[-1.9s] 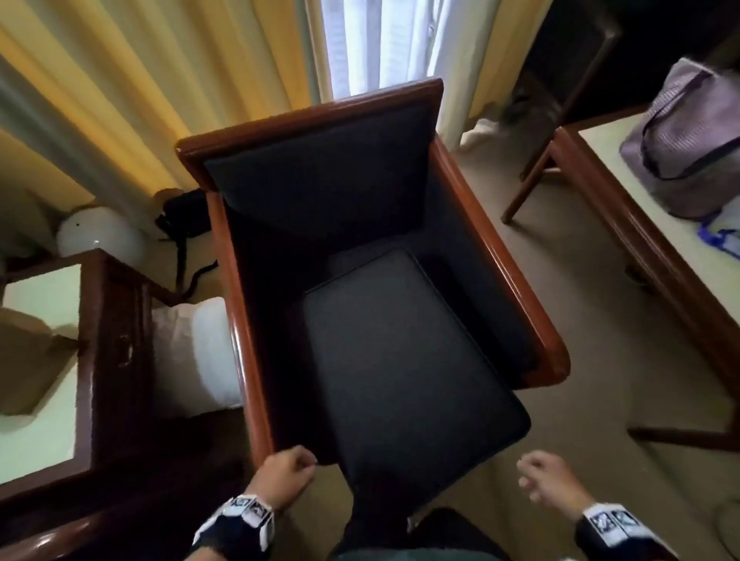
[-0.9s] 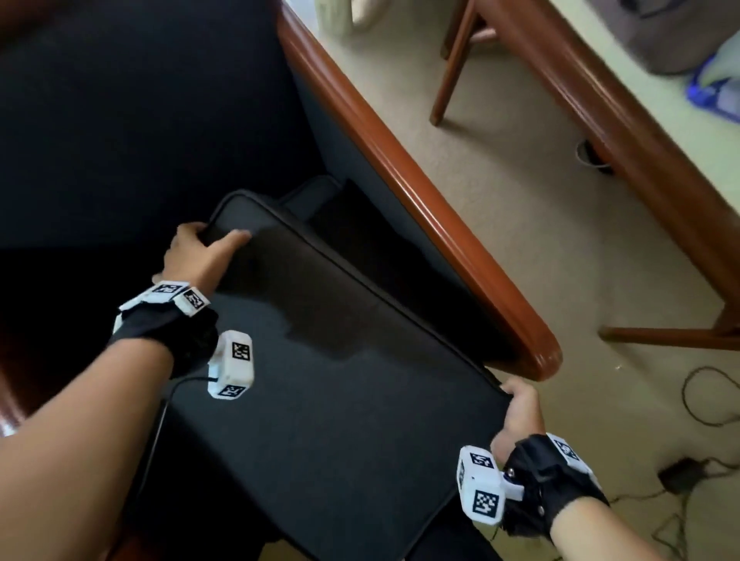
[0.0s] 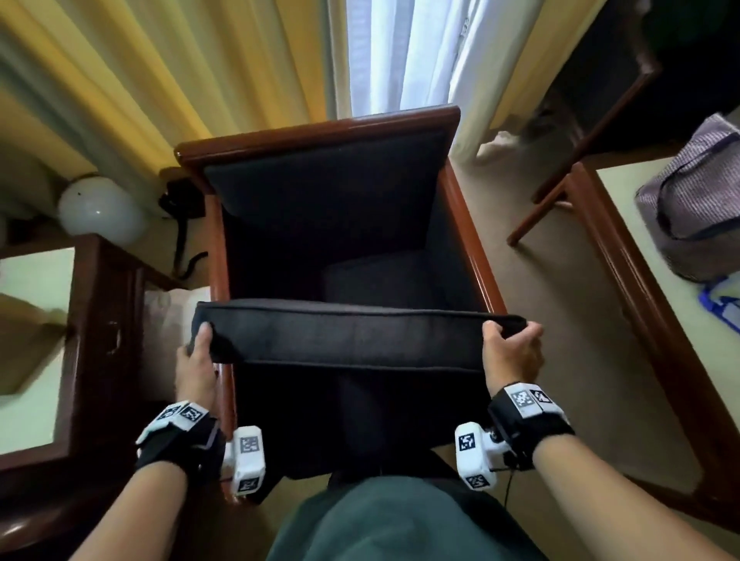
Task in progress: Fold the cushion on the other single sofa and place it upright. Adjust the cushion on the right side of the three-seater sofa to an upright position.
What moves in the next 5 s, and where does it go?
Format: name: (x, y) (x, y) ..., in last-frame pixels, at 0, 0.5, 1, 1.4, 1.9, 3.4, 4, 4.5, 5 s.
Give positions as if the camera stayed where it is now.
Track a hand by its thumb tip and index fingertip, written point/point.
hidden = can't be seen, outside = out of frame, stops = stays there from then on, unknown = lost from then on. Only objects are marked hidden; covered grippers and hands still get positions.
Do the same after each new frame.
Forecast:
dark gray cushion: (358, 370) (366, 369) (366, 349) (349, 265) (350, 270) (353, 194) hidden hidden hidden
left hand: (206, 320)/(207, 339) (232, 382)/(260, 308) (251, 347)/(254, 303) (225, 254)/(206, 186) (265, 294)/(254, 243) unknown
right hand: (494, 327)/(518, 328) (432, 393)/(443, 304) (464, 351)/(449, 301) (453, 221)/(438, 165) (433, 261)/(412, 212) unknown

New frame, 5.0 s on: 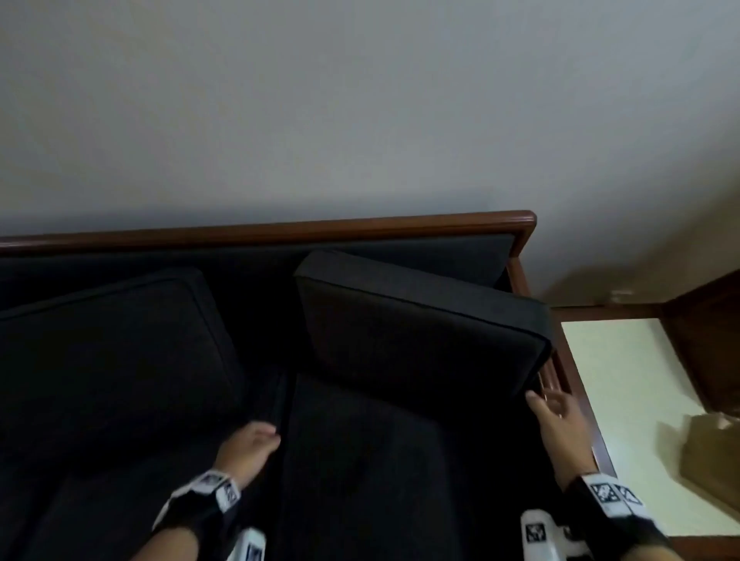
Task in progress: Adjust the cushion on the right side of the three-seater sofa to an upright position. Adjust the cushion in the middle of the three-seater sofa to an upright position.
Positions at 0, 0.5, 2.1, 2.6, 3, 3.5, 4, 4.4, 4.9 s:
dark gray cushion: (422, 333) (420, 329) (390, 306) (306, 310) stops

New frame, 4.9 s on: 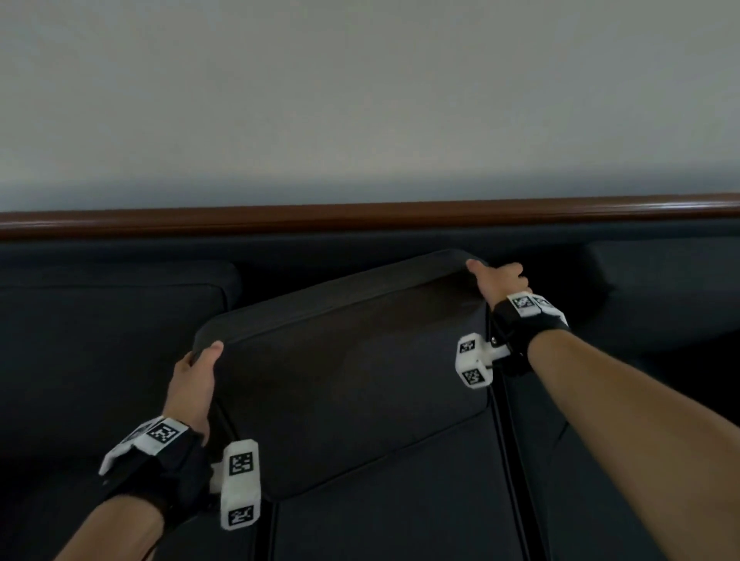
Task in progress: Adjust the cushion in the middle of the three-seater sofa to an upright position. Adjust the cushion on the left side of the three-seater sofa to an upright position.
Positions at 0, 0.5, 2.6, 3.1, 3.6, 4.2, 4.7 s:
dark gray cushion: (347, 376) (361, 360) (401, 304) stops
dark gray cushion: (98, 359) (98, 359) (98, 359) (98, 359) (98, 359) (98, 355) (64, 314)
left hand: (216, 332)/(204, 348) (229, 341)/(216, 336) unknown
right hand: (471, 259)/(512, 272) (503, 265)/(509, 279) unknown

